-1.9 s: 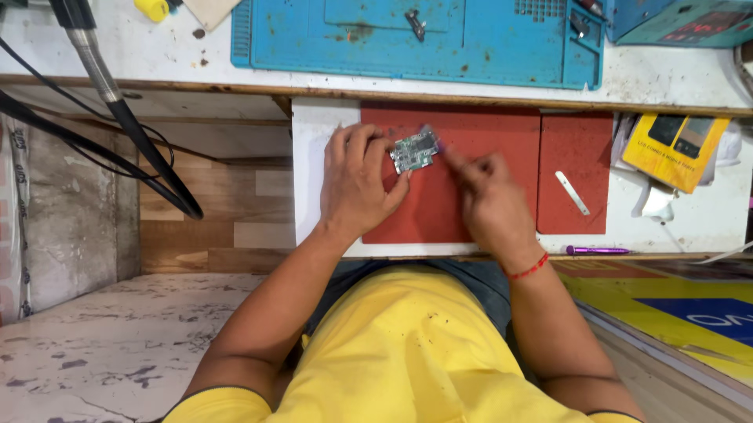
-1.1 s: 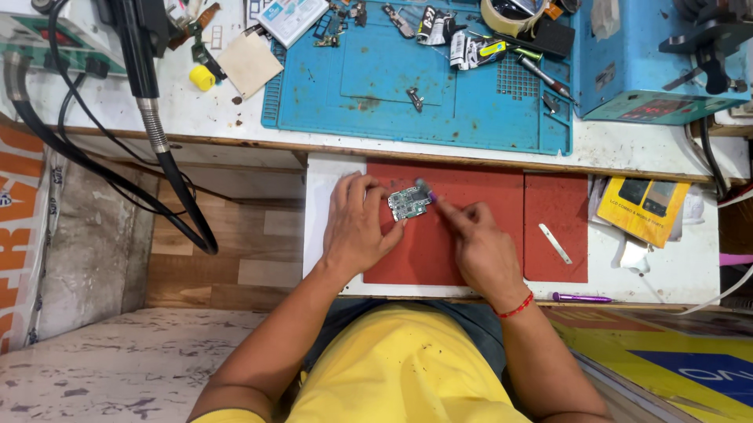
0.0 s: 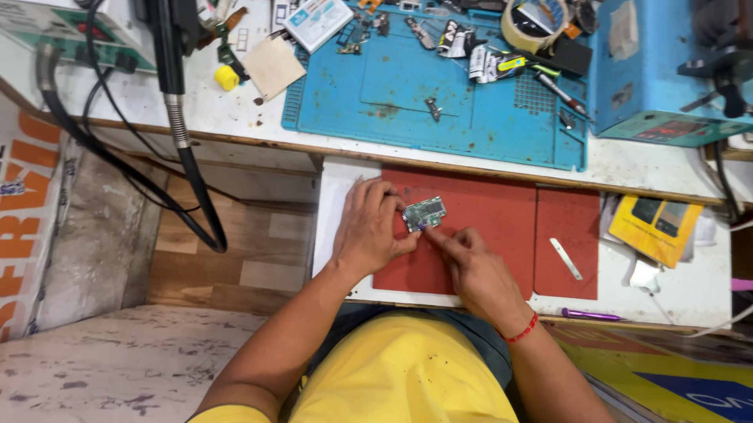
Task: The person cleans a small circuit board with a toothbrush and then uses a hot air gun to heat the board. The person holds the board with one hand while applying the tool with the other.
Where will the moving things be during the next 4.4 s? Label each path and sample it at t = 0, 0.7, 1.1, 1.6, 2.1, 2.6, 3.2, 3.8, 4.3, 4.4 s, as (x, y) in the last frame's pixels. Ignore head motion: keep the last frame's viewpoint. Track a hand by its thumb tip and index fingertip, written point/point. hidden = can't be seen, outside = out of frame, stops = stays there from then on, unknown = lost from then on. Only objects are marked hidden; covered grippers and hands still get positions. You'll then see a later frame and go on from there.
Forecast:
purple toothbrush: (421, 226) (435, 208) (441, 203) (435, 213) (426, 229) (423, 228) (432, 220) (434, 207) (441, 207) (424, 221)
right hand: (452, 257)/(431, 228) (458, 246)/(437, 220) (461, 239)/(444, 214) (461, 250)/(439, 218) (454, 260)/(431, 230) (454, 260)/(432, 233) (460, 252)/(437, 223) (457, 242)/(438, 214) (464, 244)/(446, 213) (453, 250)/(432, 223)

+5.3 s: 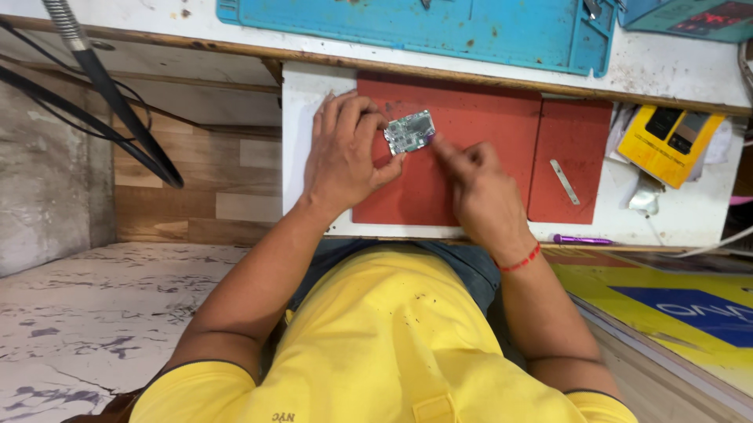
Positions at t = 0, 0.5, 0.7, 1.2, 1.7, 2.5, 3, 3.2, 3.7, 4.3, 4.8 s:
purple toothbrush: (428, 135) (431, 132) (439, 122) (431, 142) (433, 139) (409, 144) (410, 143) (422, 137) (425, 137) (424, 133) (421, 140)
right hand: (456, 175)/(435, 141) (456, 171)/(435, 139) (459, 162)/(443, 131) (456, 179)/(439, 147) (458, 179)/(440, 144) (441, 180)/(417, 150) (443, 178)/(419, 147) (449, 174)/(428, 140) stops

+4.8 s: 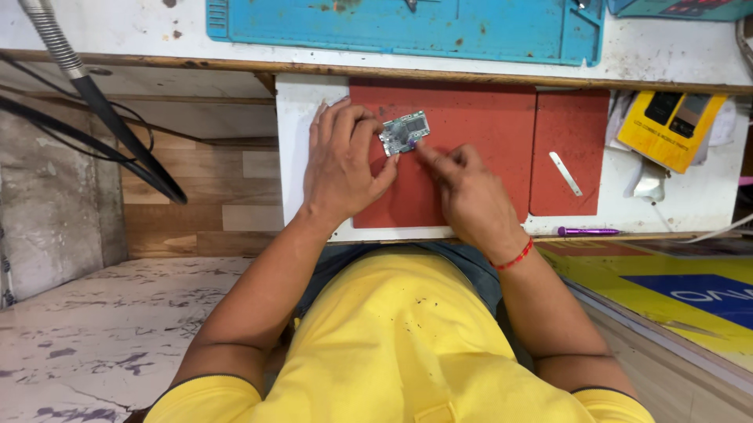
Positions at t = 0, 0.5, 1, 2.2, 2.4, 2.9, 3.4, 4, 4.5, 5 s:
purple toothbrush: (412, 143) (404, 144) (405, 137) (423, 128) (427, 127) (414, 138) (408, 138) (422, 126) stops
right hand: (442, 174)/(419, 144) (442, 178)/(413, 147) (440, 172)/(414, 142) (450, 168)/(427, 135) (456, 166)/(432, 132) (447, 177)/(418, 141) (440, 172)/(416, 141) (451, 168)/(426, 135) (448, 165)/(427, 134) (439, 161)/(424, 134)

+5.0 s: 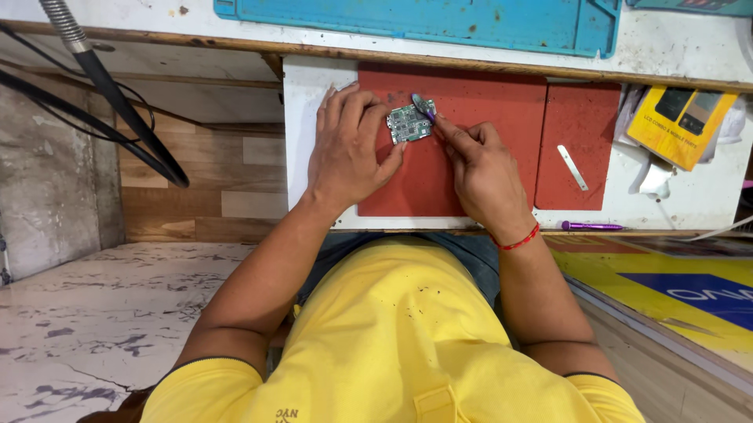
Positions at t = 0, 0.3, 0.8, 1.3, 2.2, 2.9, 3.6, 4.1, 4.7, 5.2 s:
purple toothbrush: (429, 114) (421, 121) (433, 111) (428, 119) (427, 135) (395, 129) (423, 130) (414, 125) (412, 134) (412, 135)
right hand: (446, 148)/(432, 120) (452, 163)/(427, 128) (461, 150)/(441, 119) (454, 155)/(435, 125) (452, 169)/(434, 138) (435, 165)/(405, 133) (459, 173)/(432, 135) (446, 161)/(421, 128) (448, 168)/(421, 138) (451, 168)/(421, 134)

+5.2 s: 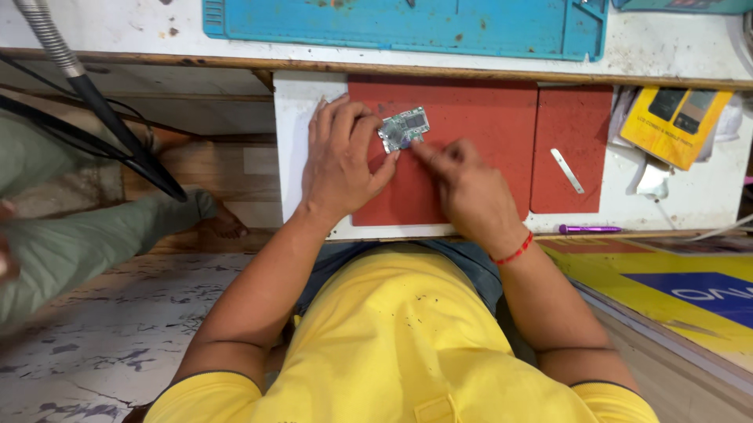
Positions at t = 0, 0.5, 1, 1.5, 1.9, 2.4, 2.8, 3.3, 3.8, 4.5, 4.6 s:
purple toothbrush: (406, 143) (403, 142) (404, 136) (399, 138) (421, 125) (416, 129) (419, 132) (424, 133) (422, 129) (408, 145) (425, 122)
right hand: (446, 175)/(415, 143) (437, 173)/(413, 144) (437, 170)/(414, 140) (435, 173)/(410, 142) (449, 163)/(428, 132) (446, 165)/(422, 134) (451, 166)/(425, 135) (450, 167)/(430, 137) (453, 170)/(429, 136) (448, 175)/(421, 149) (452, 159)/(433, 132)

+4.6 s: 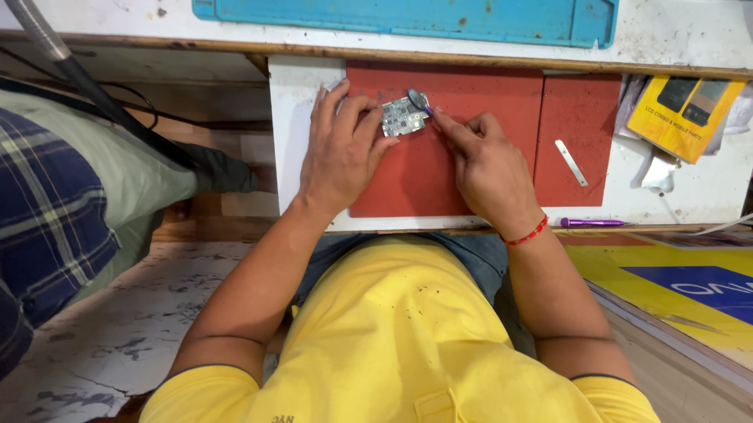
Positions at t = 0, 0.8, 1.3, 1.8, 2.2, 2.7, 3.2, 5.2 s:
purple toothbrush: (426, 108) (406, 123) (408, 121) (416, 114) (423, 106) (418, 111) (405, 120) hidden
small green and silver circuit board: (404, 115) (403, 112) (404, 112) (404, 112) (404, 112) (404, 111) (404, 111) (387, 96)
left hand: (393, 145)/(381, 111) (394, 143)/(375, 99) (393, 143)/(377, 100) (395, 142)/(378, 102) (394, 143)/(377, 103) (392, 142)/(381, 100) (392, 143)/(377, 102) (233, 314)/(143, 174)
right hand: (453, 147)/(434, 118) (442, 157)/(411, 125) (442, 161)/(414, 126) (448, 154)/(422, 117) (450, 145)/(429, 113) (447, 150)/(424, 116) (442, 156)/(413, 122) (657, 101)/(664, 86)

